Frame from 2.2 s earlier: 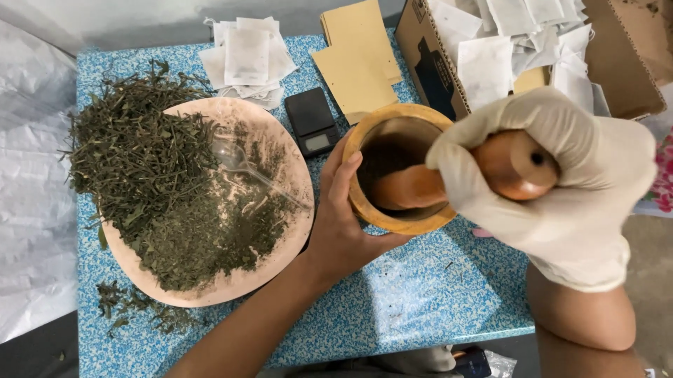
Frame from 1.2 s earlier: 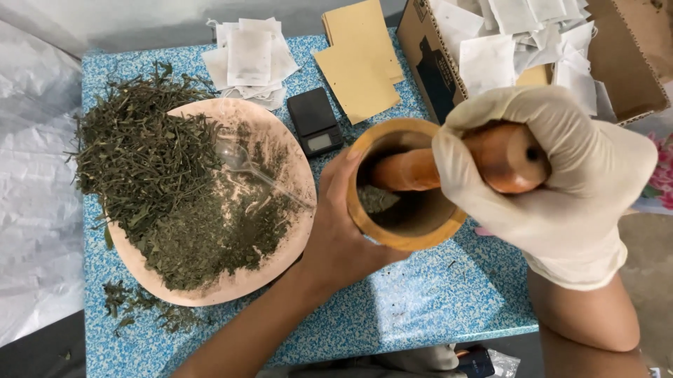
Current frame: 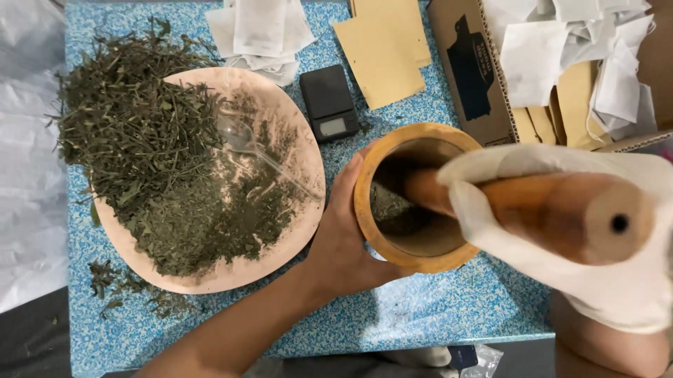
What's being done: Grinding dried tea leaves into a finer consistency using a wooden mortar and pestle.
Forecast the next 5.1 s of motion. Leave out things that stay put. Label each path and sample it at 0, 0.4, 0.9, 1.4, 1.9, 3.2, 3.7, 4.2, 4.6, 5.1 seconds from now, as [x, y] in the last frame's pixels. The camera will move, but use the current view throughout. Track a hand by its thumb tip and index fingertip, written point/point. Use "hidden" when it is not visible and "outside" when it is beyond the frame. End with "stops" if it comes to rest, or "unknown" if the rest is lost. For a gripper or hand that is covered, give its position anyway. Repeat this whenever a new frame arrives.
wooden pestle: [520, 206] [529, 198] [496, 214] [526, 211] [491, 205] [489, 214] [506, 211] [499, 191] [496, 203] [488, 223]
left hand: [422, 264]/[362, 159] [421, 264]/[361, 156] [433, 271]/[362, 156] [420, 267]/[363, 157] [422, 263]/[363, 156] [422, 265]/[358, 154] [420, 264]/[360, 155] [419, 263]/[359, 159] [422, 265]/[362, 157] [428, 272]/[365, 153]
right hand: [460, 205]/[459, 184] [458, 182]/[463, 168] [428, 230]/[422, 200] [461, 211]/[460, 211] [416, 215]/[435, 180] [425, 244]/[418, 207] [443, 191]/[465, 191] [419, 184]/[407, 184] [413, 200]/[427, 173] [415, 250]/[407, 213]

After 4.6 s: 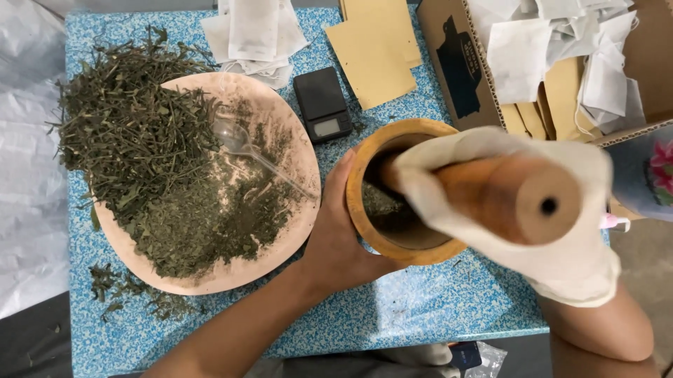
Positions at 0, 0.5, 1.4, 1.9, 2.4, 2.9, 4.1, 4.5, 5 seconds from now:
wooden pestle: [478, 191] [470, 211] [477, 205] [499, 212] [484, 162] [491, 226] [454, 118] [490, 207] [396, 222]
wooden mortar: [412, 191] [410, 195] [414, 191] [419, 189] [419, 190] [420, 190] [422, 188] [419, 186] [440, 177]
left hand: [415, 259]/[353, 155] [421, 265]/[356, 150] [422, 257]/[358, 150] [416, 254]/[359, 154] [421, 253]/[362, 152] [418, 253]/[356, 152] [416, 253]/[355, 148] [416, 252]/[352, 150] [441, 168]/[442, 195]
right hand: [400, 191]/[413, 165] [403, 239]/[394, 204] [490, 215]/[499, 248] [510, 216]/[541, 251] [523, 146]/[556, 128] [521, 272]/[579, 263] [448, 26]/[444, 78] [584, 256]/[546, 216] [321, 277]/[366, 285]

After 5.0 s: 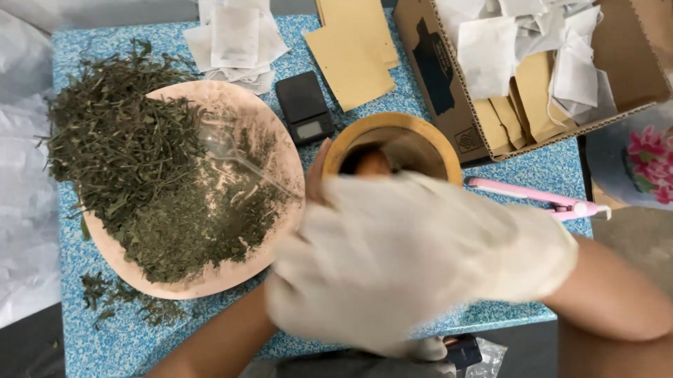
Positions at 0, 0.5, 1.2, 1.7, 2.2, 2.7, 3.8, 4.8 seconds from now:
wooden pestle: [363, 215] [395, 117] [454, 223] [433, 182] [409, 136] [455, 204] [378, 120] [436, 245]
wooden mortar: [393, 168] [395, 186] [392, 188] [400, 155] [394, 186] stops
left hand: [389, 159]/[400, 187] [398, 247]/[332, 146] [407, 238]/[347, 143] [385, 228]/[338, 156] [399, 246]/[332, 150] stops
right hand: [293, 269]/[336, 276] [359, 77]/[394, 77] [482, 352]/[511, 318] [248, 193]/[274, 217] [387, 83]/[411, 81] [520, 326]/[487, 291] [322, 77]/[327, 51] outside/[407, 362]

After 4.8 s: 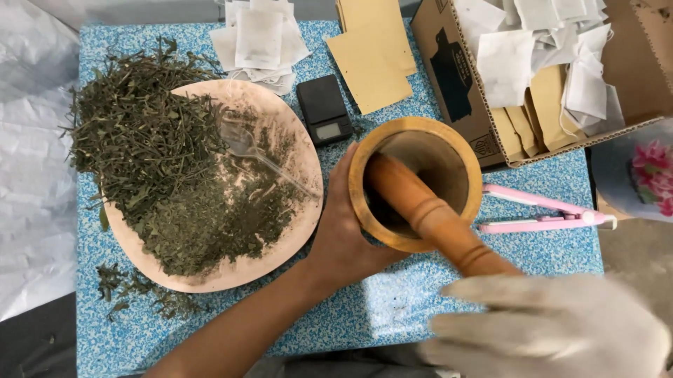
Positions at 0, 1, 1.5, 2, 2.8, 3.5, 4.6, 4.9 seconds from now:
wooden pestle: [457, 242] [426, 117] [483, 177] [458, 239] [467, 194] [459, 173] [479, 172] [468, 194]
right hand: outside/[430, 354] [395, 57]/[397, 67] [550, 183]/[552, 217] [500, 364]/[486, 352] [421, 208]/[428, 166] [418, 190]/[421, 149] [425, 198]/[428, 165] [426, 221]/[417, 172]

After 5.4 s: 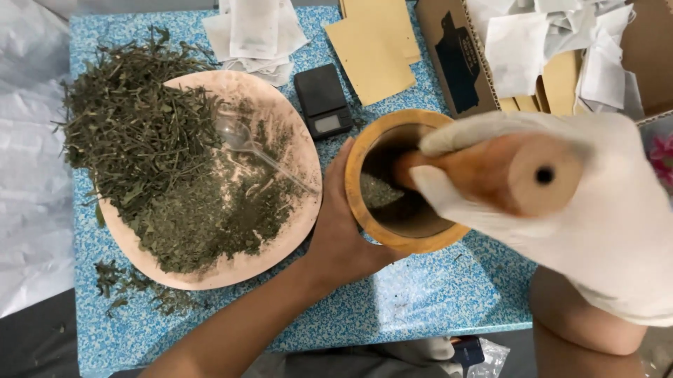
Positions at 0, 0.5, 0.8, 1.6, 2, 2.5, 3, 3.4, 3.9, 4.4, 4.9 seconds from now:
wooden pestle: [484, 173] [470, 201] [465, 201] [488, 176] [484, 147] [463, 174] [494, 149] [455, 147] [460, 176] [492, 150] [534, 140]
right hand: [420, 199]/[428, 153] [425, 241]/[404, 175] [426, 233]/[410, 176] [428, 202]/[426, 165] [424, 146]/[428, 144] [413, 171]/[405, 174] [427, 160]/[438, 141] [397, 163]/[410, 146] [414, 185]/[405, 165] [418, 158]/[419, 149] [452, 170]/[448, 134]

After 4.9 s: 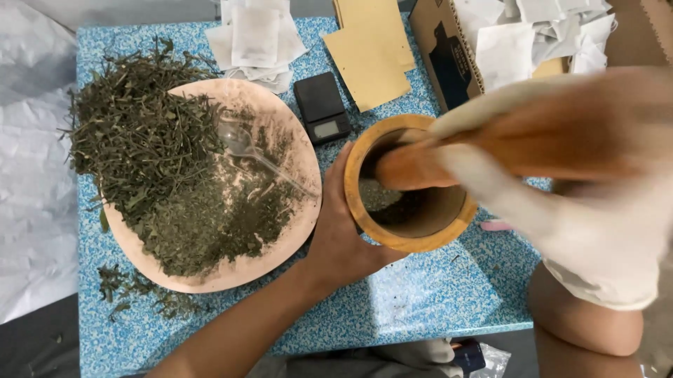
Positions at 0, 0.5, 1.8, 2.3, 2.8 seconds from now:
wooden pestle: [520, 142] [505, 168] [450, 181] [478, 166] [473, 182]
right hand: [446, 171]/[442, 138] [442, 184]/[434, 145] [402, 194]/[403, 179] [425, 143]/[435, 161] [485, 144]/[485, 128]

